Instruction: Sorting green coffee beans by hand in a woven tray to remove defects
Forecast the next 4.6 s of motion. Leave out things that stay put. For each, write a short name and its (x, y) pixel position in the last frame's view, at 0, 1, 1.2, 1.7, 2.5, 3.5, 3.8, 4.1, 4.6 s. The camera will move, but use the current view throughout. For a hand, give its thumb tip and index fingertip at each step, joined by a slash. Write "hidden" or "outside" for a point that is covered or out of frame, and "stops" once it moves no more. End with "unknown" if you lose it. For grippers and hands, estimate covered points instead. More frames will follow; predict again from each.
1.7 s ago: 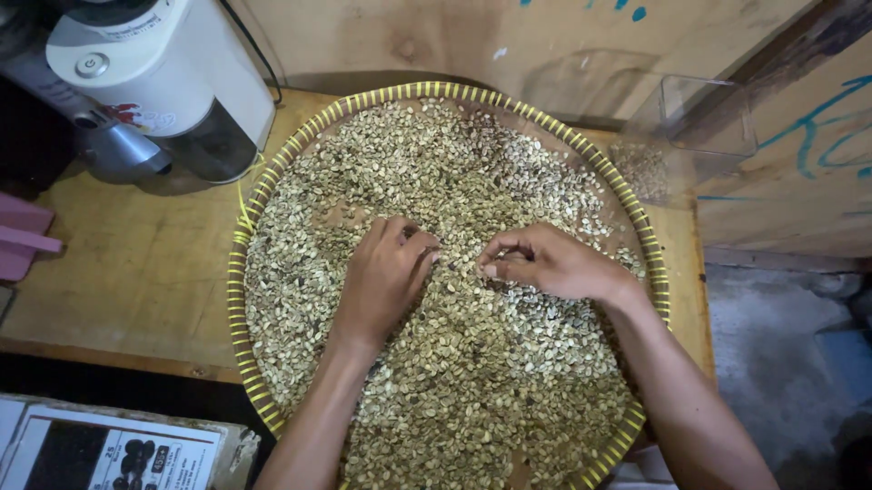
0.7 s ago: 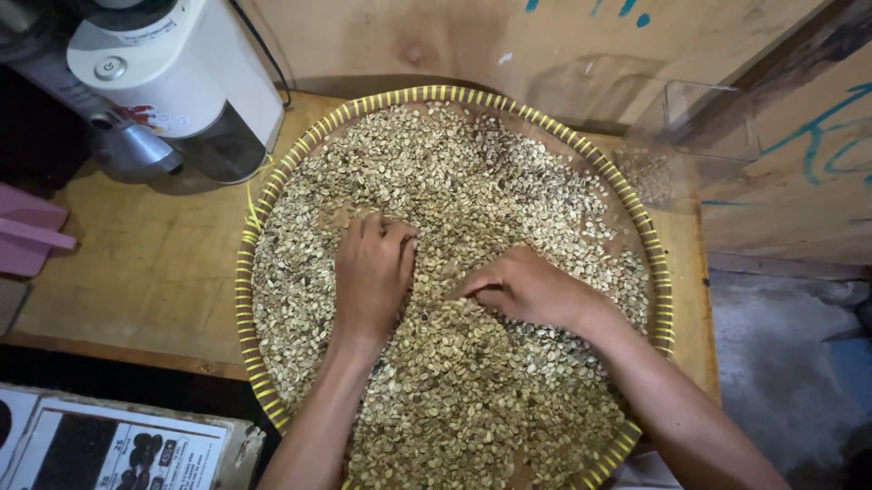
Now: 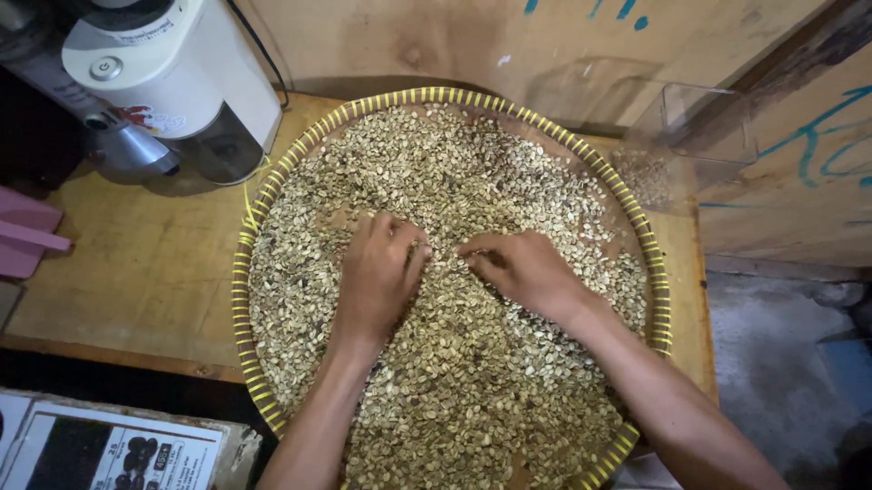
left hand: (428, 252)/(422, 248) (421, 263)/(421, 260) (418, 261)/(418, 261) (404, 250)/(415, 256) (407, 256)/(405, 249) (423, 255)/(419, 230) (454, 262)/(446, 272) (399, 225)/(414, 211) (387, 249)/(395, 234)
right hand: (475, 269)/(454, 264) (446, 265)/(438, 255) (446, 266)/(433, 258) (450, 264)/(438, 255) (436, 274)/(439, 266) (503, 189)/(511, 210) (515, 189)/(494, 182) (508, 194)/(483, 176) (443, 224)/(428, 207)

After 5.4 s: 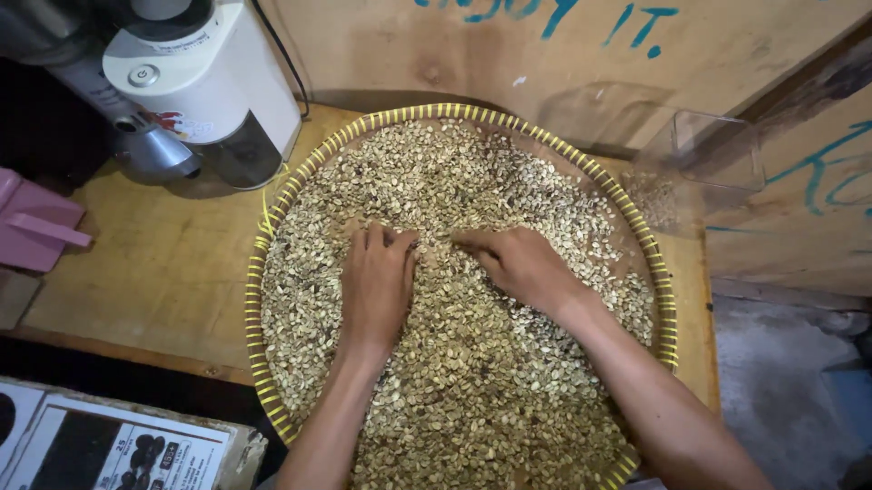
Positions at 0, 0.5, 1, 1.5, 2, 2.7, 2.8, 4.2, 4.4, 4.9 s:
left hand: (413, 260)/(418, 246) (445, 272)/(439, 253) (430, 267)/(429, 253) (427, 268)/(428, 255) (446, 269)/(453, 250) (439, 271)/(441, 266) stops
right hand: (472, 260)/(449, 253) (508, 243)/(486, 228) (495, 272)/(493, 253) (474, 285)/(477, 267) (477, 272)/(457, 274) (502, 249)/(491, 245) (490, 260)/(478, 261) (467, 274)/(460, 275) (481, 257)/(473, 257) (463, 279)/(459, 276)

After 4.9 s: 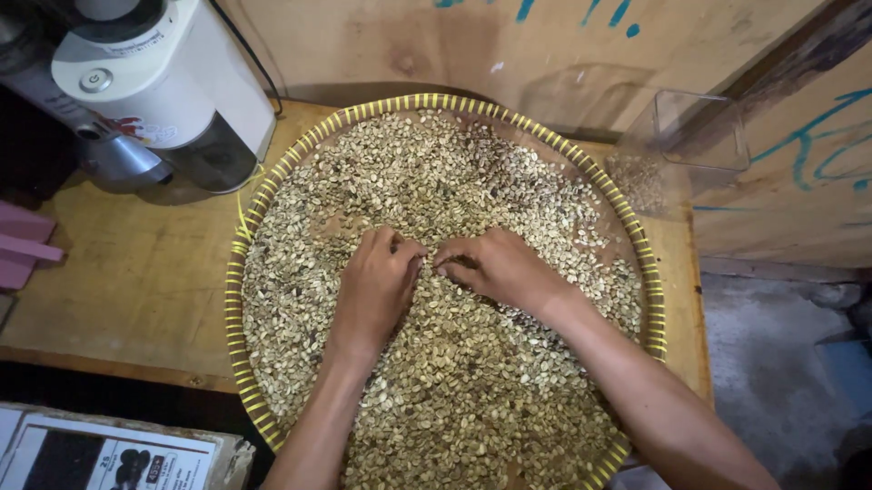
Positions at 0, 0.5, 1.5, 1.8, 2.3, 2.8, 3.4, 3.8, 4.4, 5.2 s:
right hand: (443, 277)/(440, 274) (452, 268)/(445, 267) (460, 235)/(454, 234) (467, 241)/(449, 227) (482, 238)/(463, 220) (488, 252)/(466, 252) (499, 232)/(489, 217) (495, 238)/(483, 225) (505, 239)/(506, 230) (470, 261)/(472, 256)

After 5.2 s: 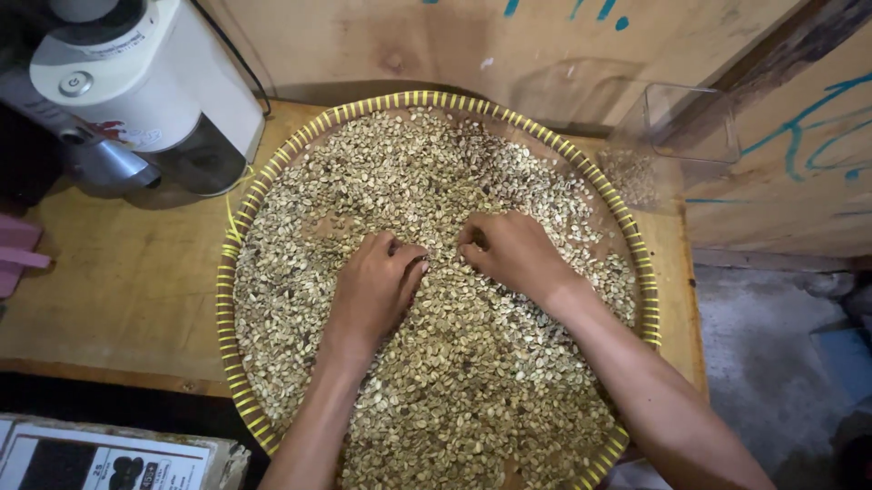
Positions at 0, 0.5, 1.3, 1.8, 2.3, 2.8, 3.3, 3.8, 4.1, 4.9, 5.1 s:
left hand: (423, 269)/(421, 261) (422, 268)/(420, 259) (424, 269)/(425, 251) (396, 267)/(411, 252) (419, 265)/(427, 249) (416, 268)/(427, 261) (412, 265)/(418, 258) (415, 265)/(419, 256) (416, 266)/(418, 252) (408, 265)/(418, 248) (416, 267)/(423, 253)
right hand: (462, 259)/(464, 254) (501, 195)/(492, 196) (450, 265)/(435, 263) (465, 253)/(440, 248) (481, 229)/(466, 227) (459, 251)/(455, 247) (485, 202)/(479, 211) (505, 182)/(514, 202) (500, 200)/(513, 207) (454, 245)/(467, 249) (483, 223)/(494, 224)

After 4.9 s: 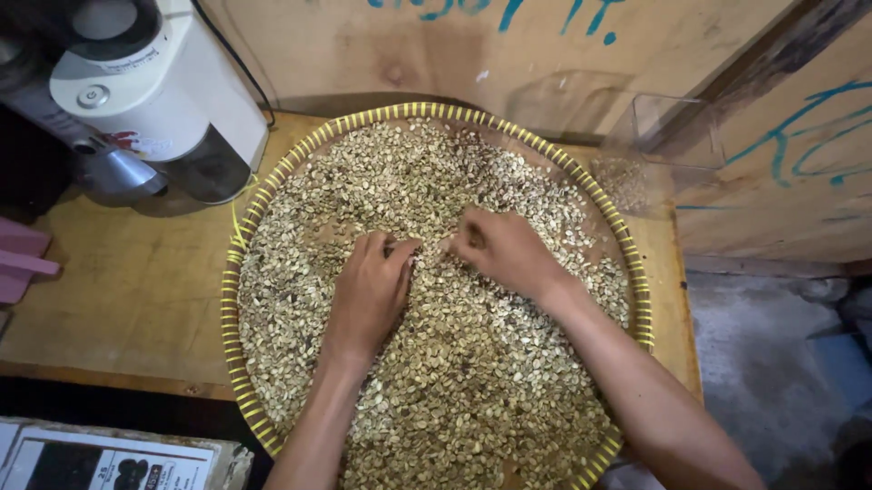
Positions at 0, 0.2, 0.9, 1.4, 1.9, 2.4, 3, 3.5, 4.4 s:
left hand: (406, 268)/(416, 252) (415, 270)/(420, 257) (414, 270)/(410, 262) (413, 270)/(411, 261) (396, 272)/(408, 258) (399, 270)/(409, 260) (423, 275)/(417, 264) (401, 259)/(403, 255) (408, 268)/(410, 260)
right hand: (451, 248)/(463, 252) (478, 227)/(489, 229) (478, 239)/(484, 229) (479, 242)/(451, 226) (476, 236)/(454, 228) (472, 236)/(452, 231) (453, 257)/(443, 248) (456, 251)/(447, 243) (454, 238)/(446, 242)

